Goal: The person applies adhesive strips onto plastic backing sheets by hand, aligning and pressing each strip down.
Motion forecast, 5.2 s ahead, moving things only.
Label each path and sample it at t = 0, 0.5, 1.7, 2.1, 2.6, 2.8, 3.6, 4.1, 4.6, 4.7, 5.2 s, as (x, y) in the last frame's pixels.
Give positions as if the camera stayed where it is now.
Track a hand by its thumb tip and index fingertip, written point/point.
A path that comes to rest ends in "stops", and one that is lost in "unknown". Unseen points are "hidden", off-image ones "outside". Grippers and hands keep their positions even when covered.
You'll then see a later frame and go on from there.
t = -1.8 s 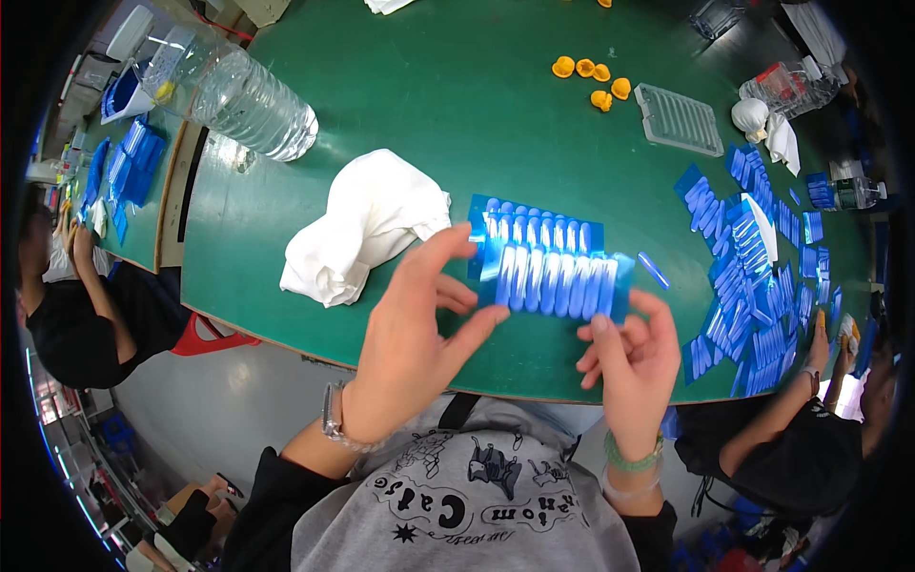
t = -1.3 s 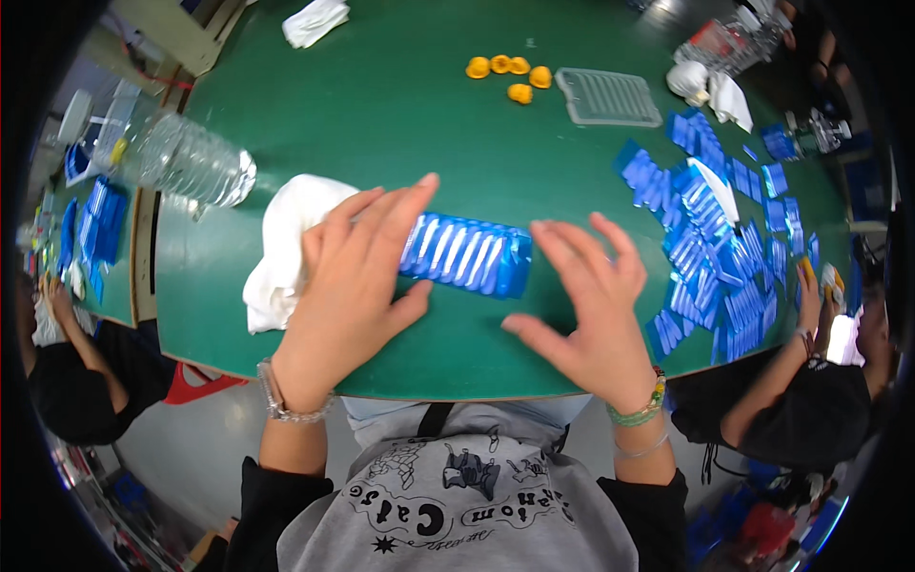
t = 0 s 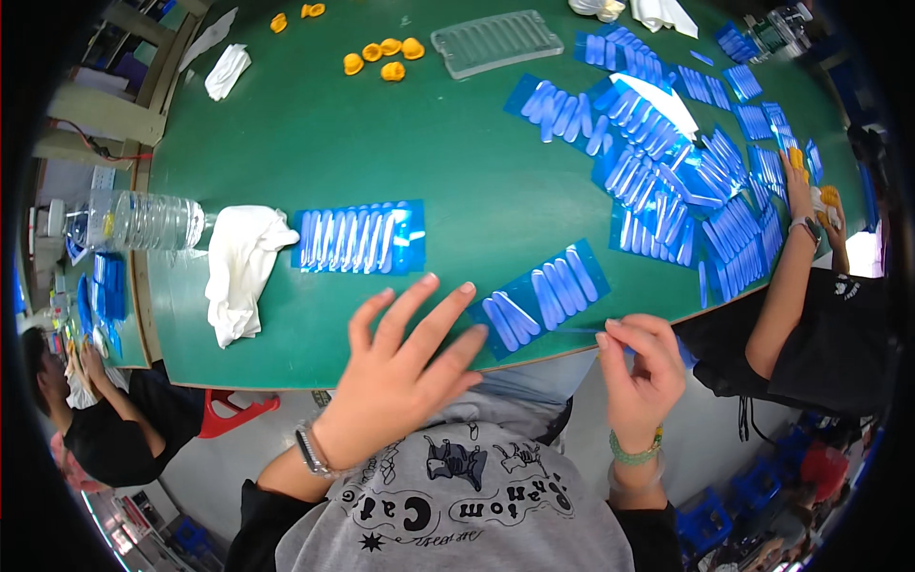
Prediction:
blue backing sheet with adhesive strips: (539, 299) (507, 319) (510, 320) (523, 356) (498, 357) (480, 341) (475, 330) (463, 323) (440, 323) (440, 319) (430, 311)
single blue adhesive strip: (583, 337) (596, 225) (564, 244) stops
left hand: (472, 380)/(482, 333) (463, 388)/(471, 345) (458, 384)/(482, 359) (480, 421)/(494, 410) (476, 412)/(465, 307) (471, 396)/(458, 292) (472, 369)/(441, 281) (465, 356)/(412, 274) (462, 353)/(422, 264) (462, 349)/(428, 264) (460, 331)/(402, 253)
right hand: (603, 338)/(612, 324) (621, 265)/(621, 250) (565, 361)/(568, 345) (544, 391)/(580, 355) (530, 402)/(576, 350) (530, 375)/(575, 319) (515, 360)/(552, 303) (497, 357)/(534, 263) (499, 362)/(512, 325) (503, 357)/(515, 329) (500, 343)/(508, 321)

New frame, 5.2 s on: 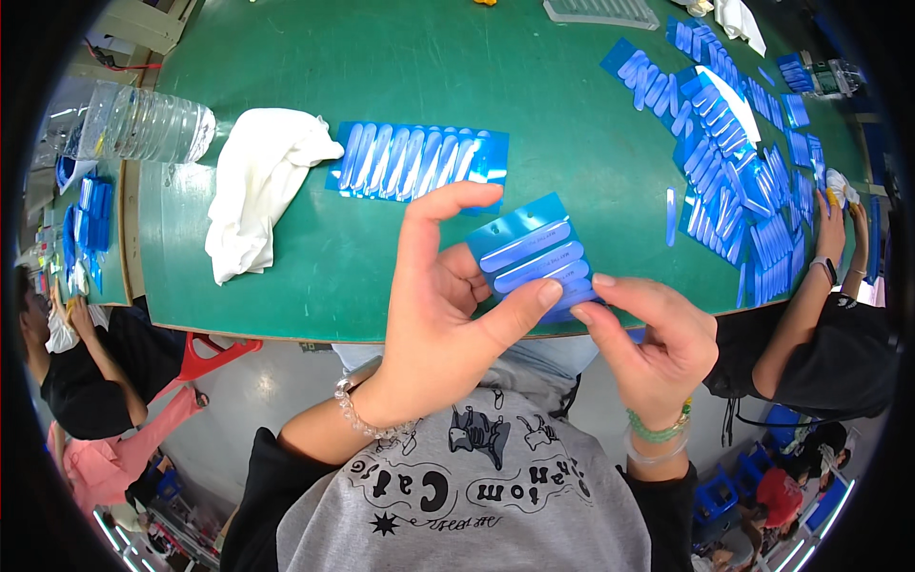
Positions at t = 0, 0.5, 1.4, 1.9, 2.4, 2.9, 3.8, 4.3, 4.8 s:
blue backing sheet with adhesive strips: (535, 263) (545, 256) (558, 245) (553, 242) (549, 223) (560, 240) stops
left hand: (553, 291)/(494, 190) (543, 262)/(517, 208) (538, 310)/(546, 205) (550, 292)/(558, 200) (546, 287)/(552, 227) (552, 299)/(547, 200) (554, 297)/(527, 177) (551, 290)/(528, 189) (549, 282)/(517, 181)
right hand: (580, 309)/(601, 287) (612, 297)/(620, 285) (594, 278)/(607, 276) (585, 290)/(630, 202) (580, 279)/(598, 225) (598, 278)/(615, 266) (597, 268)/(607, 260) (596, 268)/(605, 257) (588, 273)/(623, 194)

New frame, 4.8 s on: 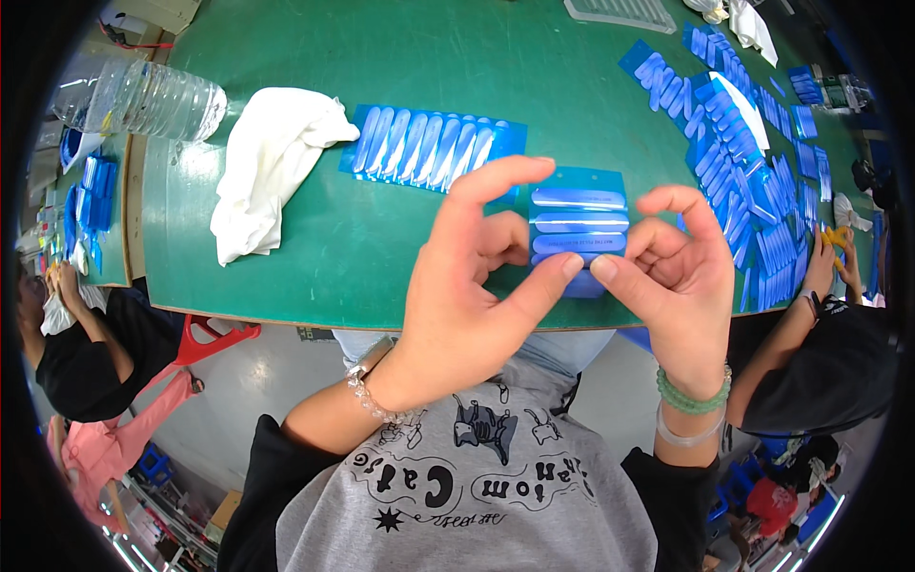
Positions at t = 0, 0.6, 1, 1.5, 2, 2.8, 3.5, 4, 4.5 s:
left hand: (562, 274)/(535, 171) (562, 274)/(565, 198) (567, 279)/(571, 189) (571, 280)/(566, 180) (563, 260)/(513, 143) (557, 265)/(507, 138) (575, 273)/(531, 147) (574, 261)/(541, 161) (571, 258)/(529, 144)
right hand: (601, 266)/(637, 190) (616, 264)/(626, 237) (616, 259)/(629, 247) (612, 257)/(625, 244) (661, 234)/(679, 201) (672, 251)/(673, 259) (629, 245)/(640, 243) (616, 249)/(633, 247) (601, 245)/(637, 168)

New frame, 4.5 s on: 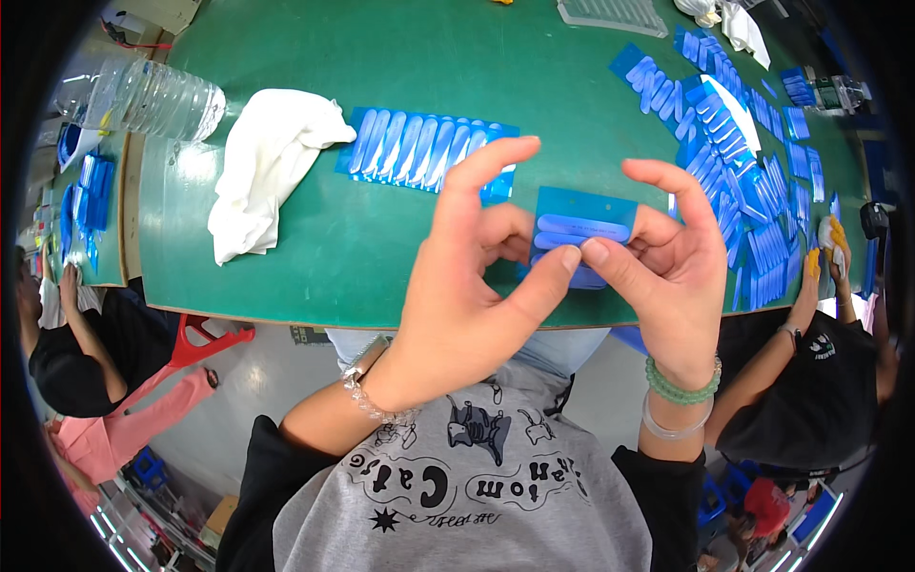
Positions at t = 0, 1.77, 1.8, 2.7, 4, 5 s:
blue backing sheet with adhesive strips: (582, 237) (567, 227) (565, 224) (574, 244) (518, 212) (448, 157)
left hand: (563, 257)/(522, 146) (557, 263)/(538, 170) (556, 262)/(533, 167) (569, 230)/(558, 211) (497, 274)/(489, 219) (451, 184)/(474, 115)
right hand: (593, 244)/(627, 169) (603, 248)/(614, 233) (597, 247)/(609, 223) (591, 232)/(593, 213) (519, 278)/(522, 185) (692, 200)/(715, 156)

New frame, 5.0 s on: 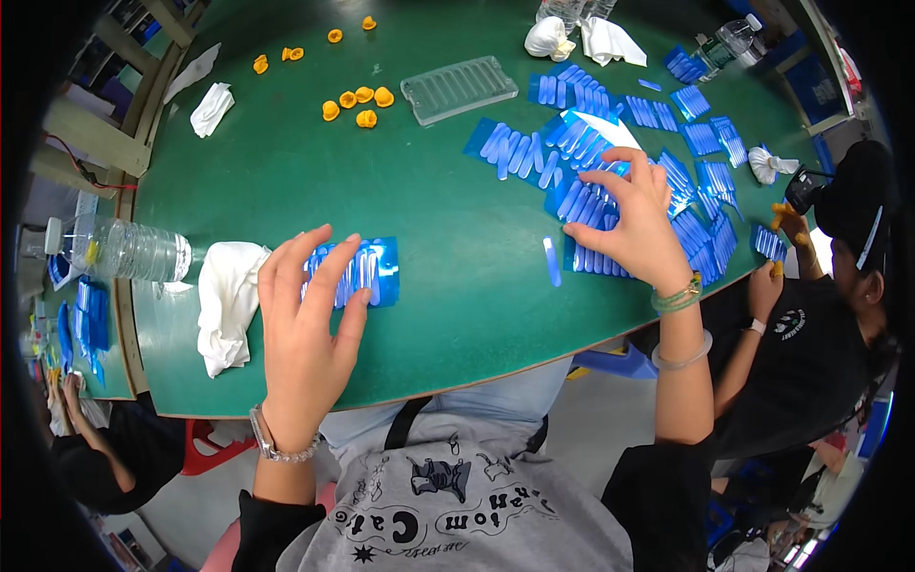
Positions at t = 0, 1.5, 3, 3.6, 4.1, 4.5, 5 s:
blue backing sheet with adhesive strips: (586, 204) (461, 329) (460, 329) (477, 326) stops
single blue adhesive strip: hidden (492, 332) (480, 348) (480, 330) (471, 278) (460, 256) (460, 256)
left hand: (352, 296)/(349, 244) (423, 404)/(415, 356) (481, 372)/(454, 323) (487, 366)/(468, 313) (466, 315)/(452, 258) (495, 366)/(460, 325) (503, 351)/(470, 319)
right hand: (579, 234)/(592, 184) (514, 377)/(512, 347) (547, 350)/(526, 328) (527, 361)/(516, 340) (523, 356)/(512, 333) (534, 360)/(513, 334) (544, 358)/(514, 331)

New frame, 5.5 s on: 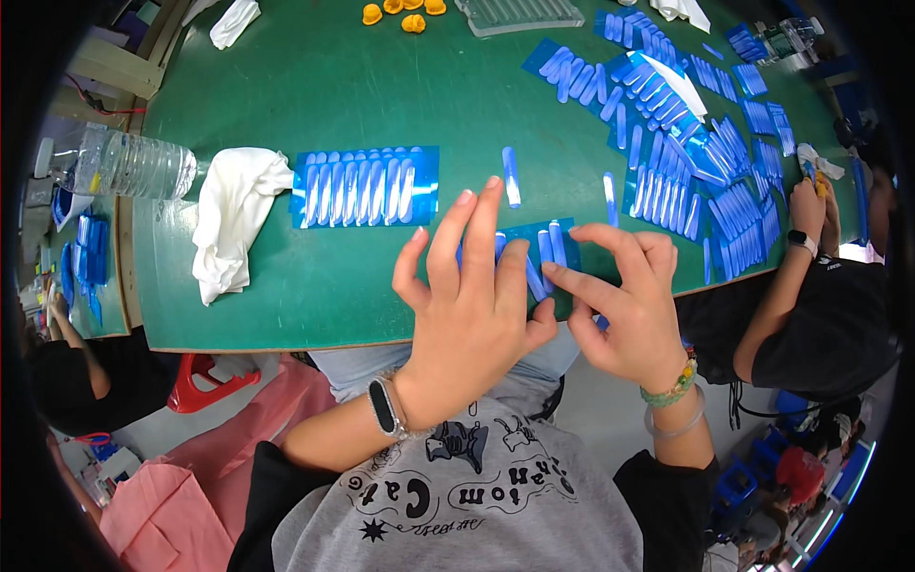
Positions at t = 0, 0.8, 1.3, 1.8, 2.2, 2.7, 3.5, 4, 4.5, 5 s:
blue backing sheet with adhesive strips: (529, 260) (510, 264) (523, 289) (499, 325) (492, 326) (495, 335) (515, 338) (511, 307) stops
left hand: (531, 297)/(513, 250) (459, 343)/(447, 299) (478, 374)/(483, 371) (492, 386)/(480, 388) (489, 368)/(485, 370) (487, 363)/(493, 358) (496, 383)/(489, 367) (492, 356)/(479, 338) (496, 348)/(485, 329) (491, 339)/(482, 329)
right hand: (589, 303)/(564, 271) (552, 323)/(537, 288) (513, 364)/(571, 305) (509, 383)/(560, 348) (506, 373)/(554, 347) (505, 366)/(546, 347) (530, 377)/(554, 343) (552, 346)/(562, 327) (539, 326)/(548, 315) (533, 327)/(543, 313)

